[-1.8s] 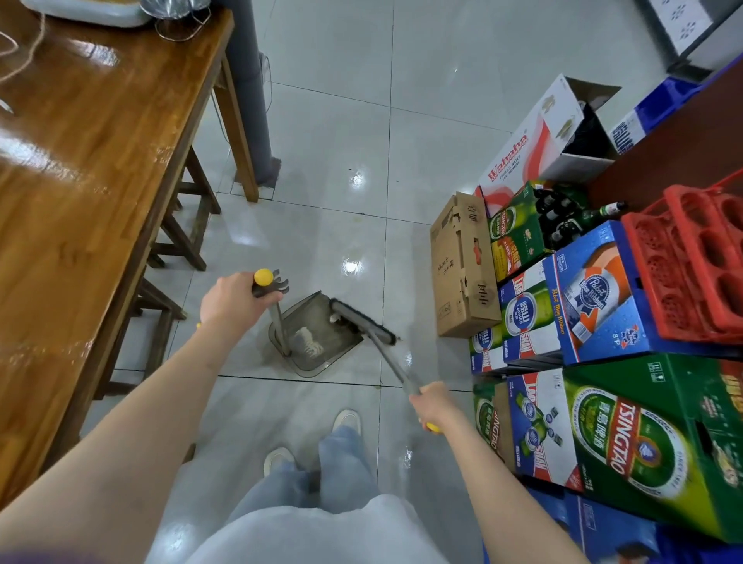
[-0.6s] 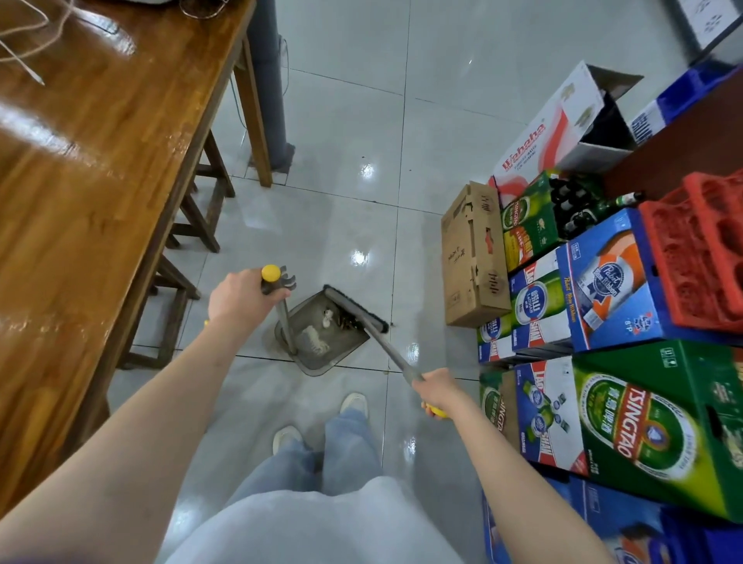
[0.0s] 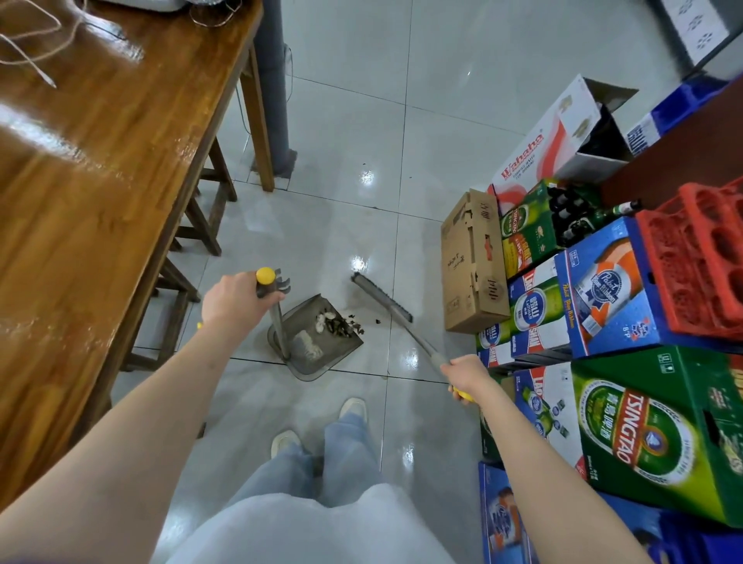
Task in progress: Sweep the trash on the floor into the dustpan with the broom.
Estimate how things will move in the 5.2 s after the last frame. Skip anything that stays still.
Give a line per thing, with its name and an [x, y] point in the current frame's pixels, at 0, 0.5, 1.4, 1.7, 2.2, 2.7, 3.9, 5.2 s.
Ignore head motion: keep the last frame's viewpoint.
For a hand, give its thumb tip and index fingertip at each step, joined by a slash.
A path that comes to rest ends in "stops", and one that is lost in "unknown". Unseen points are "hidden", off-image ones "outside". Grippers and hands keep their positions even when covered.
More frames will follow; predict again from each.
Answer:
gray long-handled dustpan: [308, 337] [307, 340] [296, 364] [305, 372] [317, 387] [331, 385] [331, 370] [320, 372]
gray broom with yellow tip: [401, 321] [359, 338] [374, 337] [360, 367] [397, 358] [411, 366] [401, 359] [411, 362]
pile of dark and white trash scraps: [338, 324] [323, 327] [316, 350] [321, 354] [332, 350] stops
left hand: [283, 293]/[257, 296] [279, 292]/[253, 297] [266, 324]/[245, 331] [274, 330]/[248, 338] [277, 347]/[249, 360] [285, 344]/[258, 356] [295, 332]/[270, 343] [290, 329]/[262, 340]
right hand: [445, 366]/[443, 378] [414, 386]/[416, 397] [418, 383]/[421, 398] [416, 425]/[416, 442] [457, 423]/[458, 438] [461, 428]/[463, 431] [445, 423]/[446, 434] [470, 446]/[464, 442]

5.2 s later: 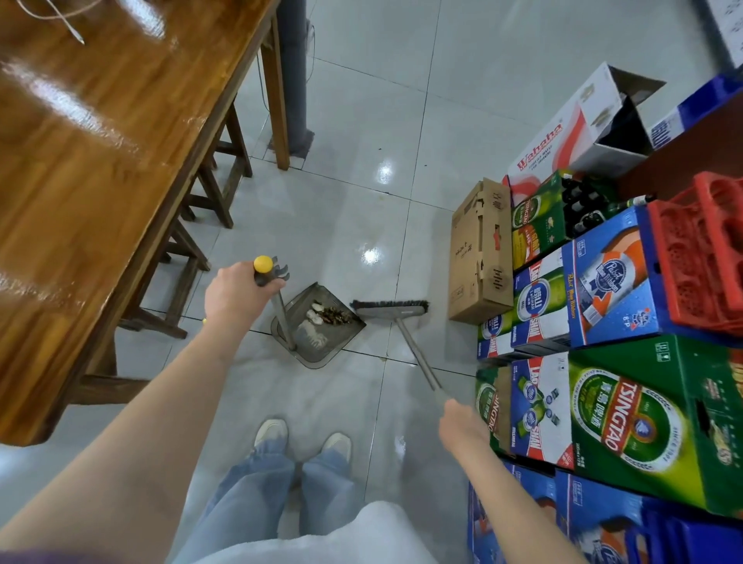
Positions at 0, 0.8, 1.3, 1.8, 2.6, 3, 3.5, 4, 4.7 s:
gray long-handled dustpan: [311, 326] [308, 324] [310, 320] [306, 325] [292, 331] [289, 336] [277, 361] [275, 368] [243, 344]
gray broom with yellow tip: [404, 330] [410, 320] [411, 318] [362, 331] [368, 323] [352, 333] [368, 329] [339, 358] [319, 295]
pile of dark and white trash scraps: [329, 314] [329, 314] [329, 314] [322, 313] [308, 319] [306, 323] [295, 348] [299, 346] [268, 310]
left hand: [284, 281]/[257, 288] [283, 280]/[257, 288] [282, 277]/[256, 285] [285, 280]/[258, 288] [263, 297]/[241, 303] [259, 301]/[234, 309] [239, 323]/[213, 331] [238, 329]/[209, 342] [196, 316]/[168, 337]
right hand: [454, 414]/[449, 411] [452, 394]/[447, 402] [444, 380]/[444, 390] [426, 404]/[421, 400] [412, 384]/[412, 398] [424, 397]/[420, 394] [422, 374]/[421, 384] [395, 409]/[394, 419] [370, 329]/[377, 344]

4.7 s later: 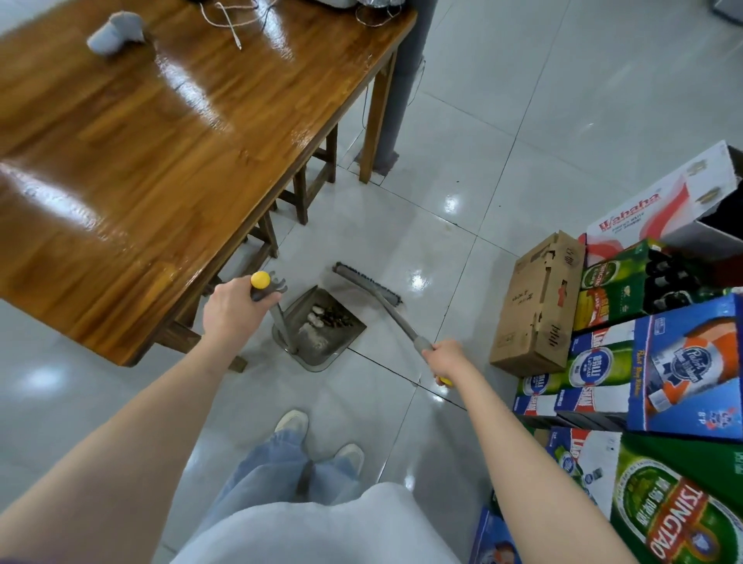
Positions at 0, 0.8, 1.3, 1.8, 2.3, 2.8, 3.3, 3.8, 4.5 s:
gray long-handled dustpan: [313, 329] [312, 290] [310, 302] [300, 301] [292, 305] [277, 327] [277, 327] [280, 326] [292, 331]
gray broom with yellow tip: [384, 303] [373, 271] [385, 301] [388, 298] [357, 316] [385, 315] [341, 339] [347, 320] [362, 346]
pile of dark and white trash scraps: [326, 317] [326, 317] [326, 317] [326, 317] [317, 301] [296, 317] [296, 317] [297, 317] [314, 322]
left hand: [280, 293]/[256, 305] [278, 263]/[254, 272] [271, 267]/[249, 275] [264, 268]/[241, 275] [259, 263]/[235, 271] [247, 288]/[224, 297] [254, 286]/[226, 294] [258, 280]/[229, 288] [273, 289]/[249, 295]
right hand: [425, 348]/[430, 364] [407, 310]/[409, 313] [431, 348]/[439, 361] [415, 345]/[419, 350] [409, 384]/[404, 386] [415, 358]/[419, 365] [372, 387]/[379, 402] [384, 377]/[384, 390] [396, 418]/[394, 427]

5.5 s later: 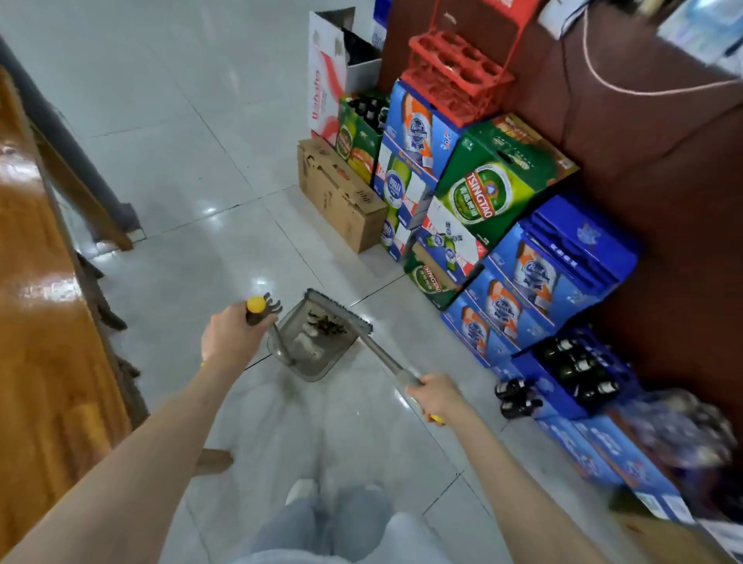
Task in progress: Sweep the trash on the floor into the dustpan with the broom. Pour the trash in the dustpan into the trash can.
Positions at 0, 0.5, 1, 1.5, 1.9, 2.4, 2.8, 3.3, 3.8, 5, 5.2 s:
gray long-handled dustpan: [308, 338] [379, 448] outside outside outside outside hidden hidden hidden hidden hidden
gray broom with yellow tip: [363, 336] [436, 461] outside outside outside hidden hidden hidden hidden hidden hidden
pile of dark and white trash scraps: [323, 326] [399, 429] outside outside outside outside hidden hidden hidden hidden hidden
left hand: [274, 315]/[257, 325] [353, 399]/[331, 400] [409, 554]/[390, 529] outside outside outside unknown
right hand: [407, 386]/[417, 401] [473, 546]/outside outside outside unknown

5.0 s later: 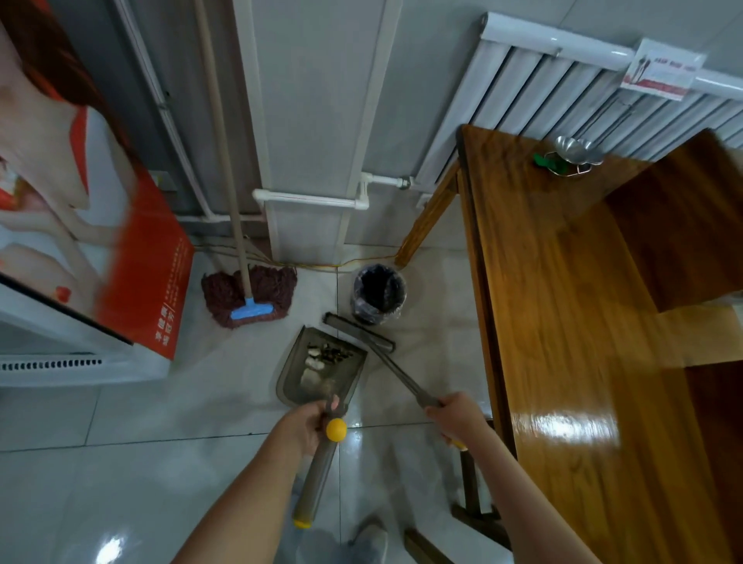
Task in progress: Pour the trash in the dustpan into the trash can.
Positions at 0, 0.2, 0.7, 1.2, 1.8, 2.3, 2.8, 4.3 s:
gray long-handled dustpan: [320, 372] [322, 399] [338, 435] [342, 427] [345, 399] [342, 387] [331, 368] [367, 292]
gray broom with yellow tip: [378, 351] [390, 374] [405, 416] [407, 402] [419, 410] [427, 410] [432, 417] [421, 407]
pile of dark and white trash scraps: [326, 355] [325, 375] [337, 411] [346, 402] [356, 380] [359, 375] [349, 360] [386, 293]
left hand: [339, 405]/[343, 412] [345, 451]/[347, 460] [385, 509]/[385, 521] [373, 510]/[377, 533] [364, 531]/[363, 549] [356, 498]/[357, 512] [342, 477]/[341, 494] [364, 400]/[361, 404]
right hand: [428, 406]/[432, 417] [440, 430]/[445, 441] [461, 484]/[459, 486] [465, 484]/[462, 480] [469, 508]/[469, 488] [474, 502]/[472, 490] [477, 496]/[475, 493] [470, 474]/[475, 474]

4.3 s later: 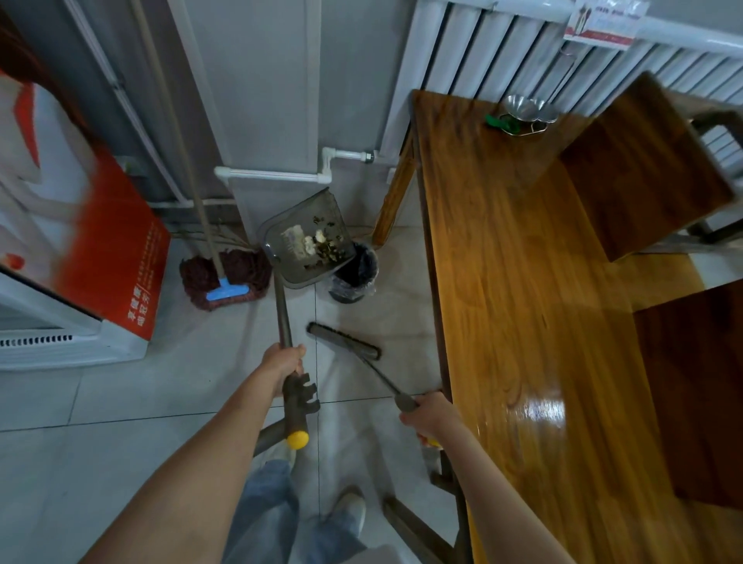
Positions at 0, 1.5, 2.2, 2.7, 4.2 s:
gray long-handled dustpan: [303, 244] [326, 245] [326, 238] [334, 249] [350, 252]
gray broom with yellow tip: [360, 354] [361, 364] [361, 368] stops
pile of dark and white trash scraps: [323, 245] [338, 261] [338, 264] [337, 274] hidden
left hand: [303, 349]/[301, 353] [295, 359]/[274, 342] [287, 354]/[274, 334] [284, 359]/[270, 334] [305, 362]/[277, 335]
right hand: [404, 412]/[412, 414] [405, 434]/[413, 430] [407, 436]/[415, 431] stops

